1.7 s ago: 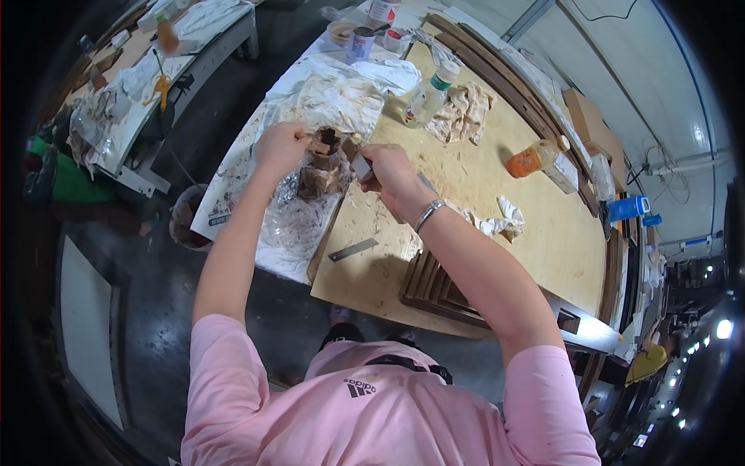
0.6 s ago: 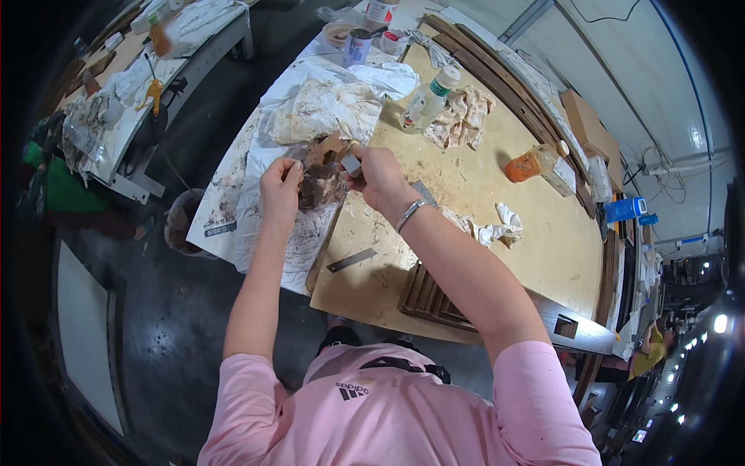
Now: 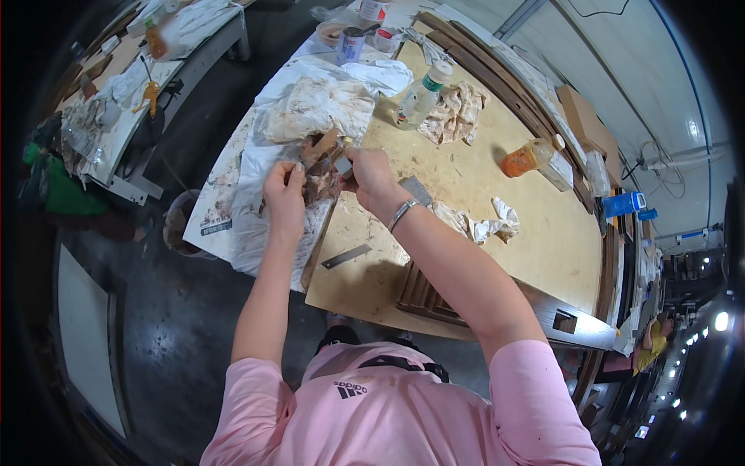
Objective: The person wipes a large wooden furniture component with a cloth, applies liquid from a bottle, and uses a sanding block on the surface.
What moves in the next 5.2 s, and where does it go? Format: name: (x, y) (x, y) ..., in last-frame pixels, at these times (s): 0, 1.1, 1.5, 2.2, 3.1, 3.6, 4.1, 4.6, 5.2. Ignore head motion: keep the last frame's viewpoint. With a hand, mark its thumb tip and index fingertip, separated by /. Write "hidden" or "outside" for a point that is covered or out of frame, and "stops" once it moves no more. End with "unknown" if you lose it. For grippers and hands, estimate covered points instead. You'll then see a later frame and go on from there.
small gray sanding sponge with brown stain: (342, 162) (576, 332) (571, 389) (593, 358) (578, 353) (580, 347) (542, 341) (437, 311) (490, 337)
stained white wiping cloth: (480, 224) (480, 224) (477, 223) (519, 301) (509, 294) (513, 299) (494, 288) (495, 293) (498, 297)
left hand: (300, 167)/(304, 174) (450, 206)/(457, 189) (449, 204)/(463, 200) (509, 272)/(513, 258) (505, 266)/(509, 252) (511, 269)/(515, 255) (497, 258)/(499, 243) (510, 262)/(486, 255) (508, 265)/(492, 254)
right hand: (345, 150)/(337, 160) (579, 334)/(564, 318) (568, 390)/(564, 381) (584, 352)/(588, 352) (571, 348)/(577, 347) (572, 343)/(579, 342) (532, 338)/(544, 336) (431, 318)/(451, 310) (474, 342)/(491, 333)

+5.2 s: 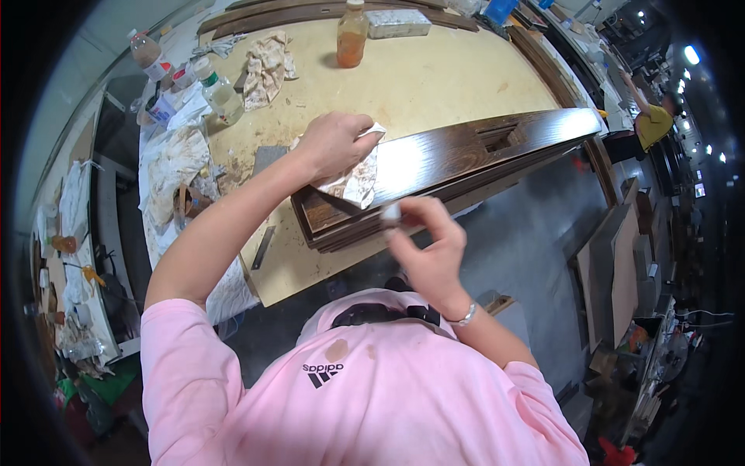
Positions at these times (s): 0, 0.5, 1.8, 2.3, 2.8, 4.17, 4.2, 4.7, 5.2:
small gray sanding sponge with brown stain: (393, 216) (397, 145) (238, 199) (238, 199) (238, 199) hidden hidden hidden hidden
stained white wiping cloth: (355, 175) (296, 159) (296, 159) (304, 161) (450, 60) (576, 128) (579, 124) (572, 127) (583, 129)
thin metal scraper blade: (263, 247) hidden (265, 231) (269, 232) (269, 250) stops
left hand: (380, 136)/(363, 139) (380, 171)/(383, 138) (262, 233)/(263, 226) (282, 240)/(284, 234) (246, 220)/(250, 215) (378, 165)/(369, 154) stops
right hand: (390, 231)/(396, 210) (412, 153)/(416, 127) (323, 155)/(300, 145) (325, 170)/(313, 165) (550, 38)/(544, 37) (535, 133)/(541, 126) (529, 139)/(535, 132) (559, 118)/(564, 109) (583, 124)/(587, 123)

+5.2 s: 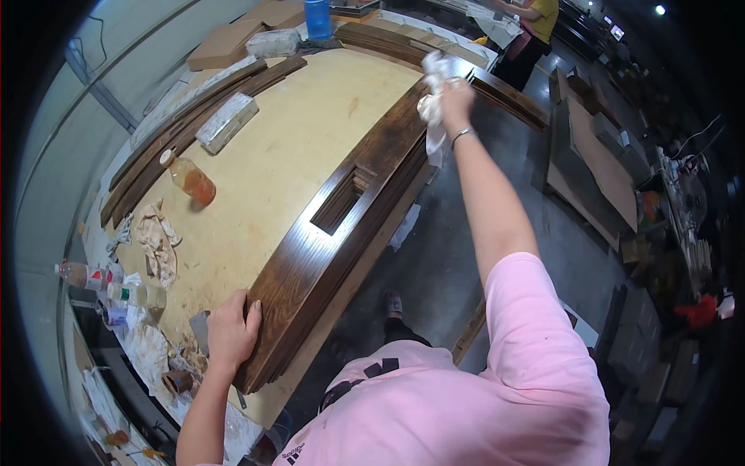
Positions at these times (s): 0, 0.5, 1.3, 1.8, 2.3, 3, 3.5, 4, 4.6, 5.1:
stained white wiping cloth: (434, 99) (371, 193) (323, 225) (293, 275) (271, 311) (420, 107) (437, 133) (463, 81) (484, 80) (443, 90)
long dark wooden panel with rectangular slot: (352, 184) (339, 190) (349, 178) (343, 191) (343, 198) (345, 195) (339, 192) (354, 183) (357, 179) (352, 191)
left hand: (256, 304)/(246, 302) (250, 305)/(242, 301) (254, 301)/(244, 303) (257, 298)/(247, 302) (260, 296)/(249, 296) (240, 322)/(235, 318) (215, 341)/(216, 346) (218, 332)/(218, 343) (221, 328)/(221, 340) (224, 329)/(224, 340)
right hand: (443, 84)/(446, 78) (378, 176)/(387, 166) (329, 235)/(328, 213) (311, 269)/(308, 257) (287, 314)/(283, 305) (426, 99)/(415, 82) (407, 133)/(400, 113) (463, 76)/(464, 69) (480, 61)/(480, 55) (441, 86)/(436, 80)

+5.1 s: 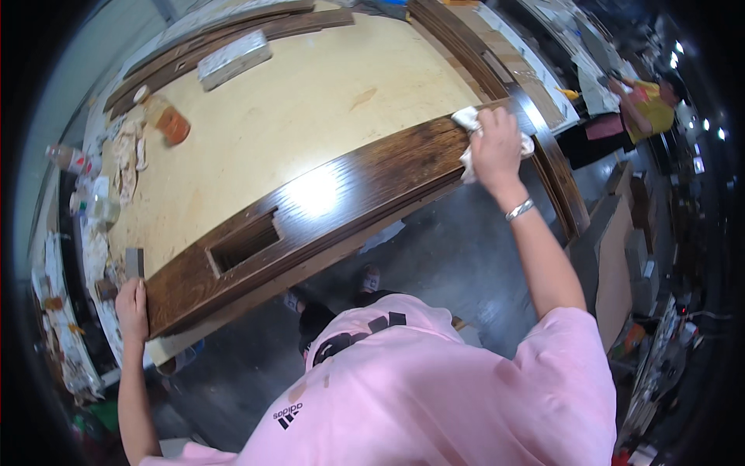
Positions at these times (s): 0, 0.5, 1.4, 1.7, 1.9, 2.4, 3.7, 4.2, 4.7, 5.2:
small gray sanding sponge with brown stain: hidden hidden hidden hidden hidden hidden hidden (103, 336) (131, 292) (136, 301)
stained white wiping cloth: (475, 137) (227, 282) (184, 296) (228, 262) (144, 329) (157, 317) (119, 309) (197, 203) (191, 207) (191, 207)
long dark wooden panel with rectangular slot: (314, 196) (304, 207) (255, 236) (246, 241) (242, 243) (243, 239) (248, 232) (258, 219) (264, 223) (262, 233)
left hand: (139, 283)/(139, 289) (139, 286)/(137, 277) (162, 316)/(156, 307) (200, 313)/(189, 298) (140, 350)/(131, 339) (160, 342)/(152, 330) (94, 333)/(83, 322) (131, 279)/(115, 268) (140, 305)/(136, 300) (139, 306)/(133, 302)
right hand: (474, 132)/(473, 120) (208, 300)/(206, 282) (310, 240)/(271, 192) (306, 242)/(268, 193) (306, 241)/(267, 192) (306, 242)/(270, 189) (315, 237)/(277, 183) (329, 230)/(288, 174) (335, 235)/(300, 167) (319, 241)/(281, 183)

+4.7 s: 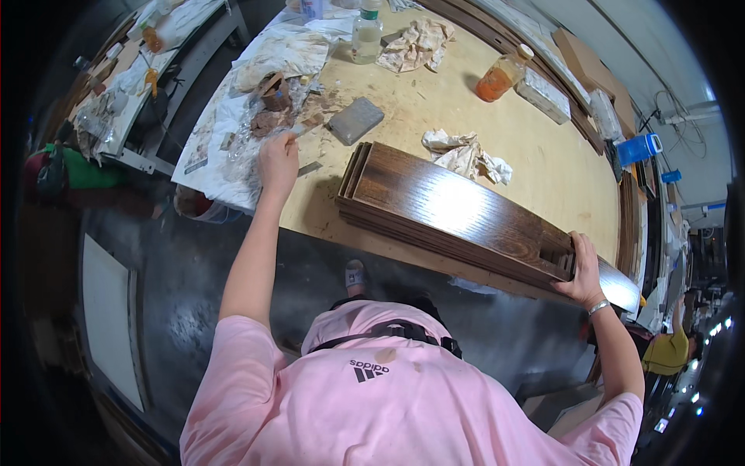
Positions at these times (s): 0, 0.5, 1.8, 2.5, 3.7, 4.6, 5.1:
small gray sanding sponge with brown stain: (304, 126) (294, 138) (278, 196) (270, 209) (559, 227) (520, 244) (519, 246)
long dark wooden panel with rectangular slot: (506, 227) (520, 238) (526, 237) (529, 238) (552, 246) (549, 248) (546, 248)
left hand: (294, 146)/(292, 137) (292, 145)/(288, 135) (273, 187)/(272, 180) (275, 214)/(268, 212) (540, 212)/(550, 213) (508, 231)/(519, 234) (504, 233)/(517, 235)
right hand: (555, 283)/(573, 232) (551, 280)/(569, 233) (545, 273)/(565, 232) (543, 272)/(564, 230) (563, 247)/(569, 242) stops

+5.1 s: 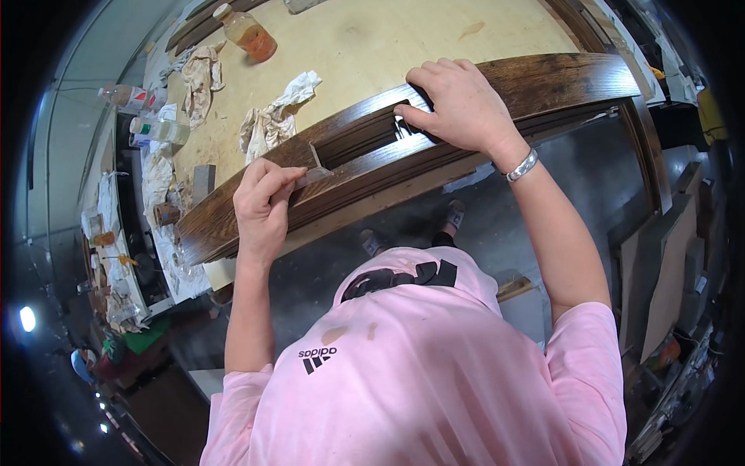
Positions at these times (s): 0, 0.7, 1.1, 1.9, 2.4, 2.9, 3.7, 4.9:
small gray sanding sponge with brown stain: (312, 177) (322, 177) (309, 175) (315, 187) (250, 166) (227, 240) (207, 161) (287, 142)
left hand: (287, 182)/(299, 172) (297, 181)/(306, 169) (290, 181)/(299, 171) (289, 187)/(297, 178) (232, 179)/(234, 172) (219, 243)/(215, 239) (193, 180)/(190, 163) (278, 158)/(283, 137)

